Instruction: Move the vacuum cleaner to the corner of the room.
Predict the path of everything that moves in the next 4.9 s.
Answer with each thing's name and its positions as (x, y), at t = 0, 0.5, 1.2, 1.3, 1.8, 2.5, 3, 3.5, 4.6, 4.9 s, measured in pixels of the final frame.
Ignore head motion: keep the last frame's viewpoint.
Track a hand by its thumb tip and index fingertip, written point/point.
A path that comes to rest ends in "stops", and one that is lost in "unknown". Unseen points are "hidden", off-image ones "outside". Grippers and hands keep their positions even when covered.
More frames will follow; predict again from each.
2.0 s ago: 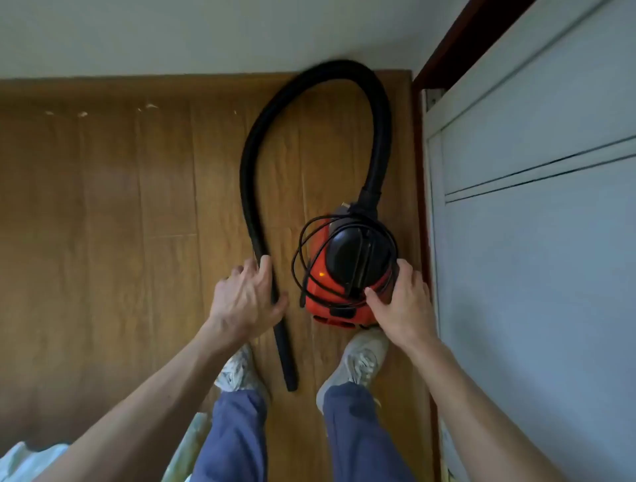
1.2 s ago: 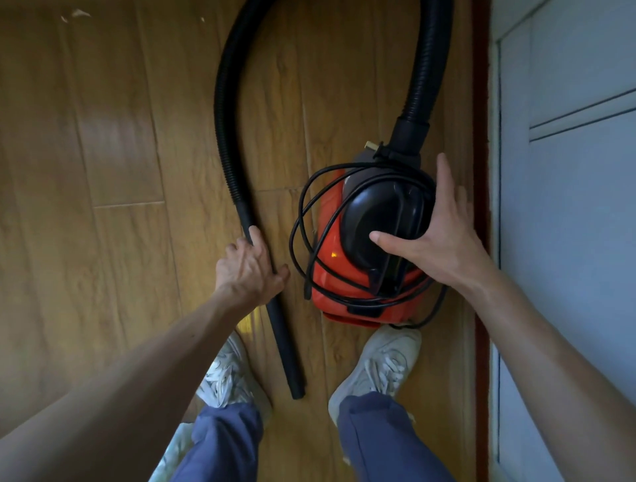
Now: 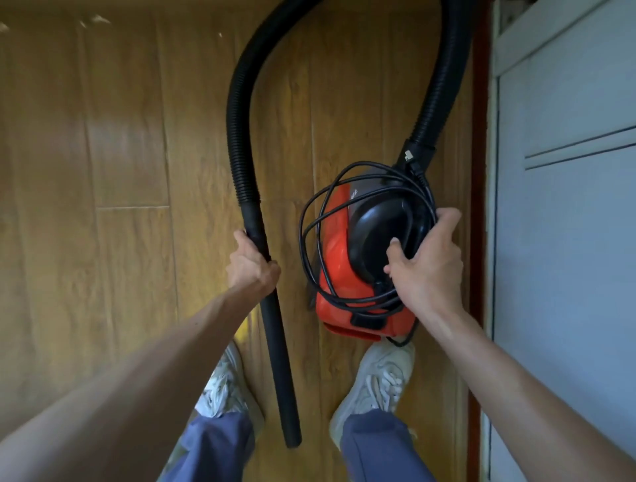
red and black vacuum cleaner with hose: (373, 253) (363, 284) hidden hidden hidden hidden hidden hidden hidden hidden
black power plug with cord: (413, 164) (386, 171) (150, 243) outside hidden hidden hidden hidden hidden hidden
left hand: (270, 262)/(251, 244) (264, 277)/(237, 260) outside unknown
right hand: (395, 236)/(422, 214) (381, 256)/(408, 224) outside/(274, 466) unknown

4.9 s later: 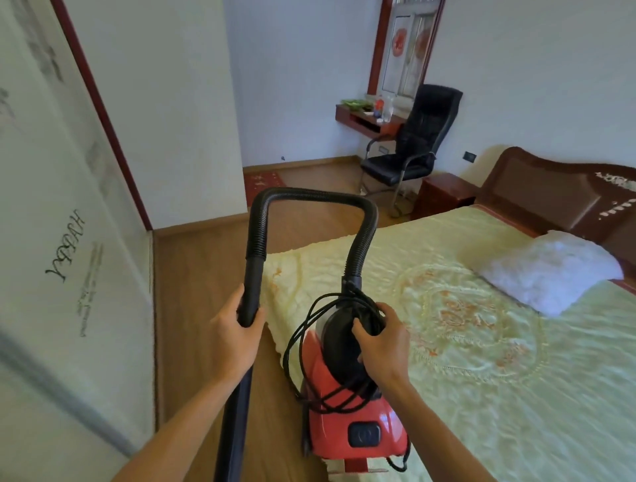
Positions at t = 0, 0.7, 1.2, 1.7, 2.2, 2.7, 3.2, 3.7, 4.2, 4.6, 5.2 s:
red and black vacuum cleaner with hose: (350, 380) (300, 270) (257, 239) (233, 209) (232, 182) (237, 164) (222, 150) (220, 142) (242, 136) (262, 130) (285, 128)
black power plug with cord: (351, 288) (282, 212) (246, 191) (227, 168) (226, 150) (233, 136) (224, 126) (224, 119) (244, 116) (267, 111) (293, 114)
left hand: (265, 308)/(249, 283) (225, 247)/(204, 233) (200, 214)/(181, 200) (182, 189)/(169, 177) (191, 164)/(181, 152) (197, 151)/(189, 141) (191, 139)/(185, 131) (195, 132)/(188, 125) (221, 126)/(216, 119) (243, 120)/(240, 113) (273, 121)/(271, 112)
right hand: (358, 320)/(363, 307) (294, 235)/(294, 225) (255, 209)/(258, 198) (233, 183)/(239, 175) (231, 163)/(236, 156) (237, 147)/(240, 142) (227, 136)/(229, 130) (227, 128)/(230, 125) (246, 124)/(248, 120) (267, 120)/(269, 113) (292, 121)/(295, 117)

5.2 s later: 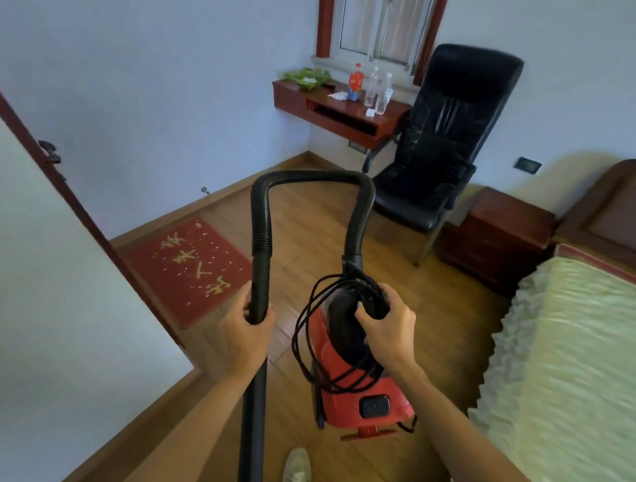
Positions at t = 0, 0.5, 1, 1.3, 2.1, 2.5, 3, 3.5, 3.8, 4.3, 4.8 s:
red and black vacuum cleaner with hose: (356, 356) (373, 276) (385, 232) (384, 216) (335, 199) (321, 200) (315, 216) (312, 249) (312, 263) (312, 270) (315, 273)
black power plug with cord: (352, 269) (376, 205) (379, 176) (374, 166) (322, 162) (309, 168) (306, 190) (302, 228) (301, 242) (302, 250) (300, 250)
left hand: (275, 307)/(260, 279) (317, 234)/(305, 212) (333, 197)/(322, 179) (332, 186)/(317, 170) (293, 181)/(280, 170) (280, 185)/(267, 178) (281, 207)/(271, 201) (289, 245)/(276, 245) (288, 266)/(277, 265) (289, 279)/(278, 277) (287, 287)/(276, 286)
right hand: (360, 302)/(365, 285) (382, 230)/(389, 215) (389, 193)/(395, 180) (383, 183)/(389, 168) (331, 171)/(335, 163) (319, 176)/(321, 169) (315, 198)/(313, 192) (310, 233)/(311, 228) (310, 247)/(310, 243) (309, 255)/(309, 250) (308, 255)/(307, 250)

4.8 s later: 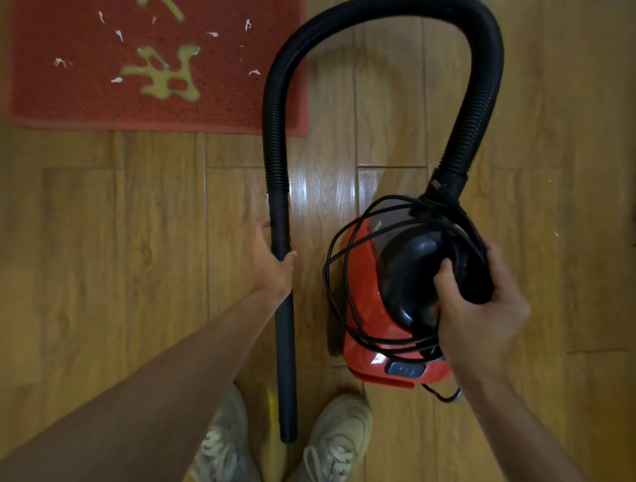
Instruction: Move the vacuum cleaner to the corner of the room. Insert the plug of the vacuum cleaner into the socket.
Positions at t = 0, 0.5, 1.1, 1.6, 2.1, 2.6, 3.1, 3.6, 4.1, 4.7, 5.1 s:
black power plug with cord: (440, 195) (444, 193) (430, 205) stops
left hand: (294, 250)/(272, 221) (286, 242)/(263, 220) (284, 275)/(259, 209) unknown
right hand: (450, 260)/(465, 230) (449, 258)/(473, 236) (465, 335)/(512, 264) unknown

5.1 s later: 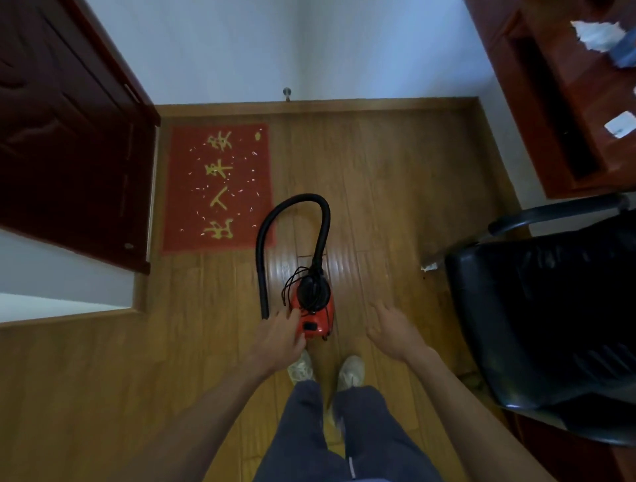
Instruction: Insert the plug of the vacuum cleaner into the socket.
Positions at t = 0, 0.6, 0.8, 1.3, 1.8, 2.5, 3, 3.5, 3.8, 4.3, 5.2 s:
black power plug with cord: (316, 269) (316, 269) (316, 269) (316, 269) (316, 269) (314, 268) (317, 259) (314, 247) (310, 232) (313, 195) (505, 55)
left hand: (304, 330)/(300, 314) (311, 316)/(306, 310) (313, 304)/(309, 297) (320, 286)/(314, 282) (324, 283)/(317, 279) (322, 283)/(318, 283) (320, 280)/(317, 280) (309, 277)/(309, 274) (304, 266)/(304, 260) (308, 236)/(307, 231) (487, 149)/(488, 146)
right hand: (369, 325)/(371, 306) (350, 295)/(353, 287) (348, 292)/(351, 288) (334, 274)/(333, 270) (318, 267)/(319, 267) (314, 265)/(316, 270) (315, 257)/(317, 260) (311, 247)/(312, 253) (305, 232)/(305, 238) (306, 192)/(306, 198) (524, 48)/(522, 62)

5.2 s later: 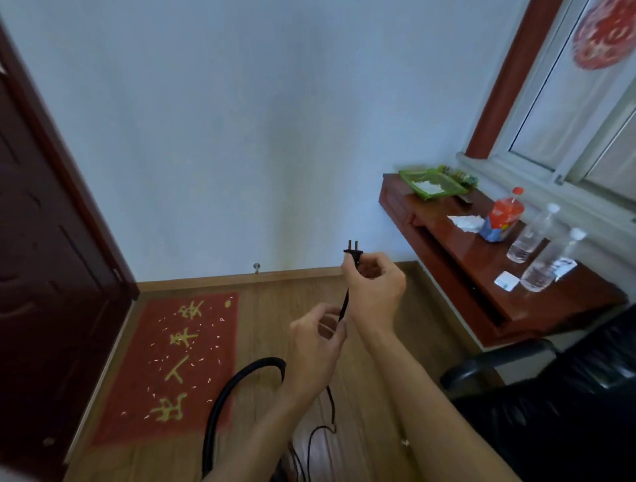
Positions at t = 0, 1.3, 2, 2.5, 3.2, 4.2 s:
black power plug with cord: (354, 254) outside hidden hidden hidden hidden
left hand: (349, 318)/(349, 315) outside unknown
right hand: (348, 255)/(349, 262) outside unknown

